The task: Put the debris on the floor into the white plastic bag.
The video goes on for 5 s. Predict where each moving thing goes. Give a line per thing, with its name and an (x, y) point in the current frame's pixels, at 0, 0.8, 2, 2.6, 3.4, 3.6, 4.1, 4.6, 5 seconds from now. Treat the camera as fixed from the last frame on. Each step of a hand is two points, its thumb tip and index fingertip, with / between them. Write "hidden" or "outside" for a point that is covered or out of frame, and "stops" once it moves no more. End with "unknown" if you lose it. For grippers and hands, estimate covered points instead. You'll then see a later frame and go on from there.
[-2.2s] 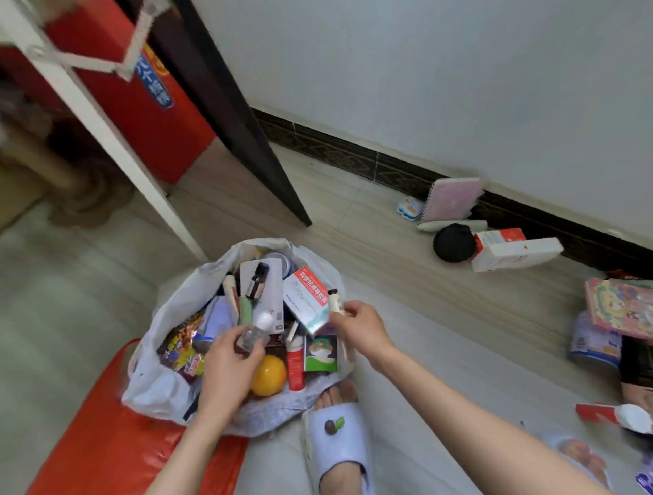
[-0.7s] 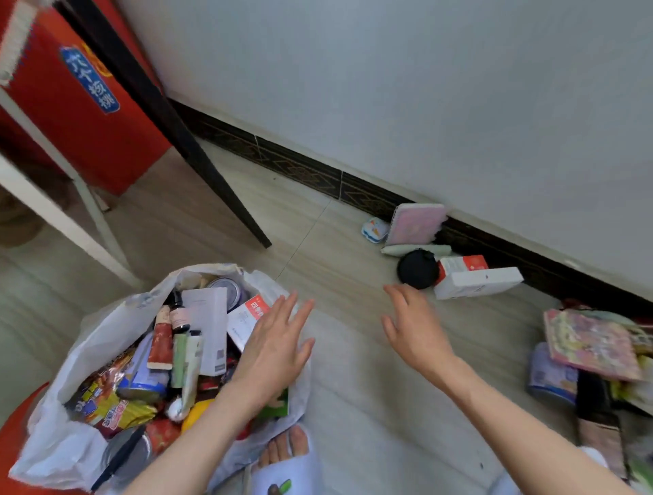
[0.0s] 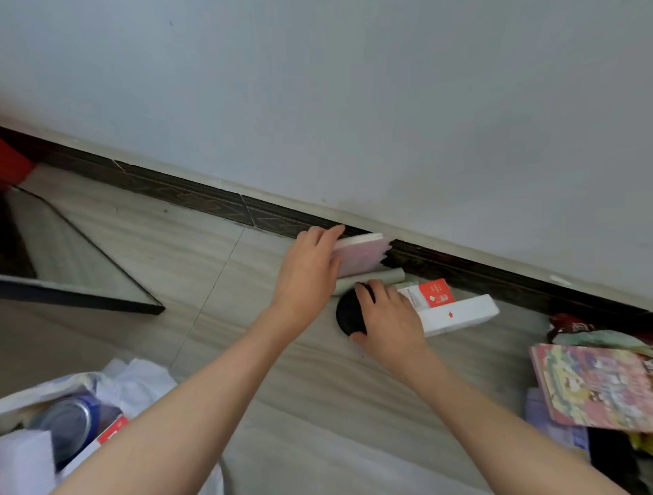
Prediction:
white plastic bag: (112, 429) (112, 429) (112, 429) (181, 438) (103, 446) stops
pink spiral notebook: (359, 254) (232, 375) outside outside stops
round black case: (354, 311) (329, 346) outside outside stops
small red and white box: (426, 295) (426, 295) (426, 295) (426, 295) (426, 295) (426, 295) (412, 307) (192, 487) outside
flat white box: (459, 314) (459, 314) (459, 314) (459, 314) (459, 314) (429, 332) (439, 355) (307, 406) outside
left hand: (334, 258)/(339, 231) (194, 366)/(194, 358) outside outside (296, 412)/(304, 373) (362, 350)/(365, 312) (404, 321)/(391, 288) outside/(177, 449) outside
right hand: (351, 326)/(356, 279) (333, 373)/(336, 335) outside outside (433, 370)/(426, 329) (456, 369)/(441, 321) (477, 387)/(462, 355) (335, 456)/(340, 421) outside

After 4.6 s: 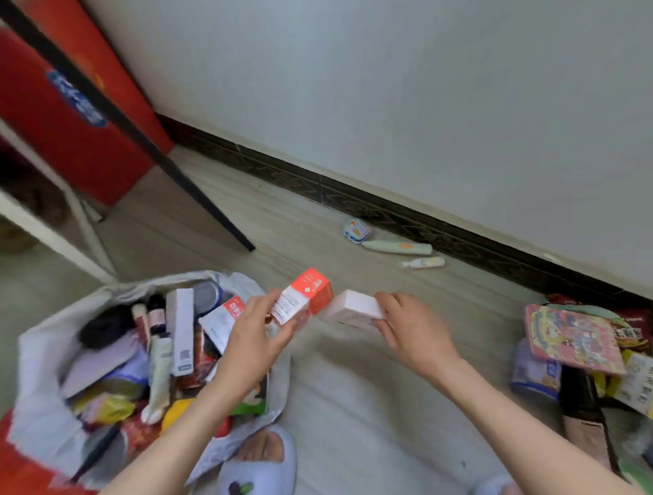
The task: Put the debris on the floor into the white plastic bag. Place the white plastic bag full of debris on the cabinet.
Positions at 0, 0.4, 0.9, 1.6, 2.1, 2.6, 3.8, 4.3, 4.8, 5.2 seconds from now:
white plastic bag: (148, 378) (148, 378) (148, 378) (233, 369) (229, 367) (226, 344) (240, 333) (233, 331) (236, 366) (195, 366)
small red and white box: (302, 297) (85, 366) (62, 358) (55, 355) stops
flat white box: (353, 308) (229, 347) (155, 339) (140, 345) stops
left hand: (297, 321)/(285, 293) (97, 383)/(77, 364) (68, 400)/(46, 382) (45, 401)/(43, 394) (28, 394)/(28, 394) (15, 404)/(15, 406) outside outside outside unknown
right hand: (373, 318)/(378, 302) (233, 340)/(236, 345) (154, 349)/(171, 313) (263, 309)/(270, 321) (263, 316)/(257, 324) (207, 329)/(202, 343) (250, 354)/(252, 373) (160, 337)/(184, 363) (187, 259)/(170, 284) unknown

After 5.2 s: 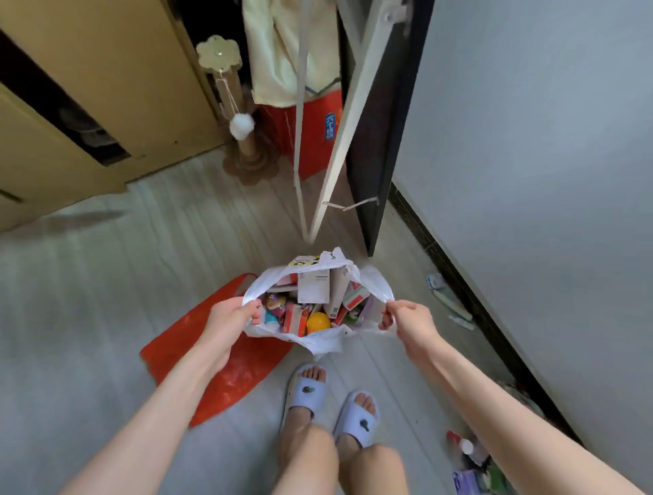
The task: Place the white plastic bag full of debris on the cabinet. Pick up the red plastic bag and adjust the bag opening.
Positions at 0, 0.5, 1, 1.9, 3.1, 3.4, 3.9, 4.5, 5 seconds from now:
white plastic bag: (316, 301) (259, 411) (47, 470) outside outside outside outside outside outside
left hand: (256, 303)/(260, 315) outside unknown
right hand: (389, 303)/(384, 314) (172, 442)/outside unknown

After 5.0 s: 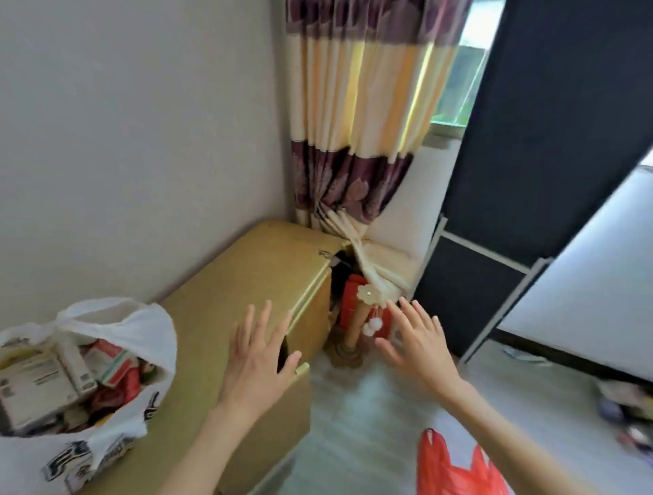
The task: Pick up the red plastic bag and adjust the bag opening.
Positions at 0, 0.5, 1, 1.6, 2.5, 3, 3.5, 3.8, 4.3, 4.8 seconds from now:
red plastic bag: (459, 470) (459, 470) (459, 470) (459, 470) (459, 470) (459, 470) outside (490, 473) (582, 413) (627, 395)
left hand: (296, 350)/(285, 311) (623, 482)/(597, 426) outside outside (645, 364)/(616, 349) (544, 445)/(523, 425) (495, 469)/(479, 453) (504, 430)/(498, 425) (580, 361)/(576, 368) (609, 361)/(607, 367)
right hand: (376, 334)/(388, 295) outside outside outside outside (570, 408)/(555, 395) (537, 446)/(521, 427) (538, 426)/(525, 411) (598, 384)/(592, 381) (607, 364)/(598, 361)

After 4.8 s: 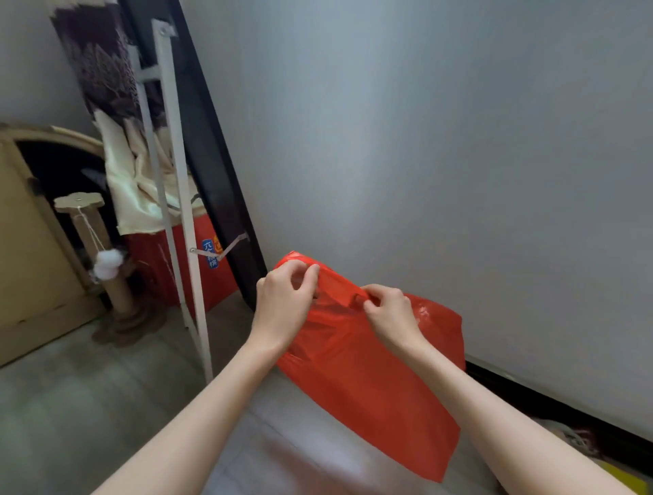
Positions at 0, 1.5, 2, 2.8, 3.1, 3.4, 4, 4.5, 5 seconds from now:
red plastic bag: (372, 367) (283, 383) (293, 397) (296, 370) (307, 391) (287, 392) (316, 401) (306, 383) (334, 383)
left hand: (316, 266)/(317, 284) (260, 268)/(266, 289) (314, 304)/(319, 273) (299, 273)/(297, 280) (297, 281)/(299, 285) (271, 279)/(277, 281) (294, 293)/(294, 291) (302, 287)/(301, 290) (299, 289)/(299, 293)
right hand: (363, 299)/(351, 296) (340, 305)/(330, 295) (330, 285)/(317, 287) (354, 279)/(340, 280) (363, 275)/(351, 280) (327, 286)/(326, 288) (354, 320)/(345, 290) (342, 304)/(350, 272) (345, 294)/(350, 302)

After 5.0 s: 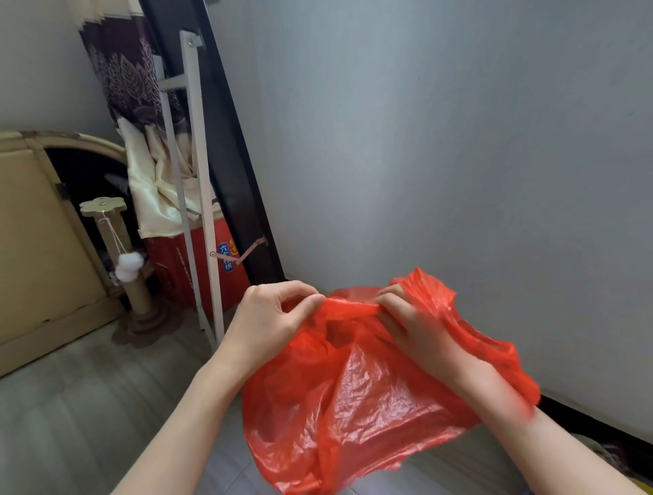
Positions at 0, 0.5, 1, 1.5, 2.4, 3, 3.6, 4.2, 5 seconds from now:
red plastic bag: (367, 393) (377, 384) (375, 407) (359, 394) (362, 399) (351, 366) (366, 375) (343, 369) (358, 379)
left hand: (324, 295)/(324, 299) (339, 290)/(328, 258) (368, 298)/(363, 290) (352, 285)/(347, 291) (360, 291)/(360, 279) (292, 266)/(293, 273) (357, 316)/(360, 286) (323, 269)/(329, 272) (314, 296)/(314, 293)
right hand: (369, 301)/(373, 308) (375, 285)/(377, 294) (409, 287)/(401, 294) (373, 317)/(375, 290) (391, 274)/(383, 278) (399, 301)/(392, 301) (398, 285)/(390, 283) (369, 297)/(392, 270) (418, 294)/(423, 287)

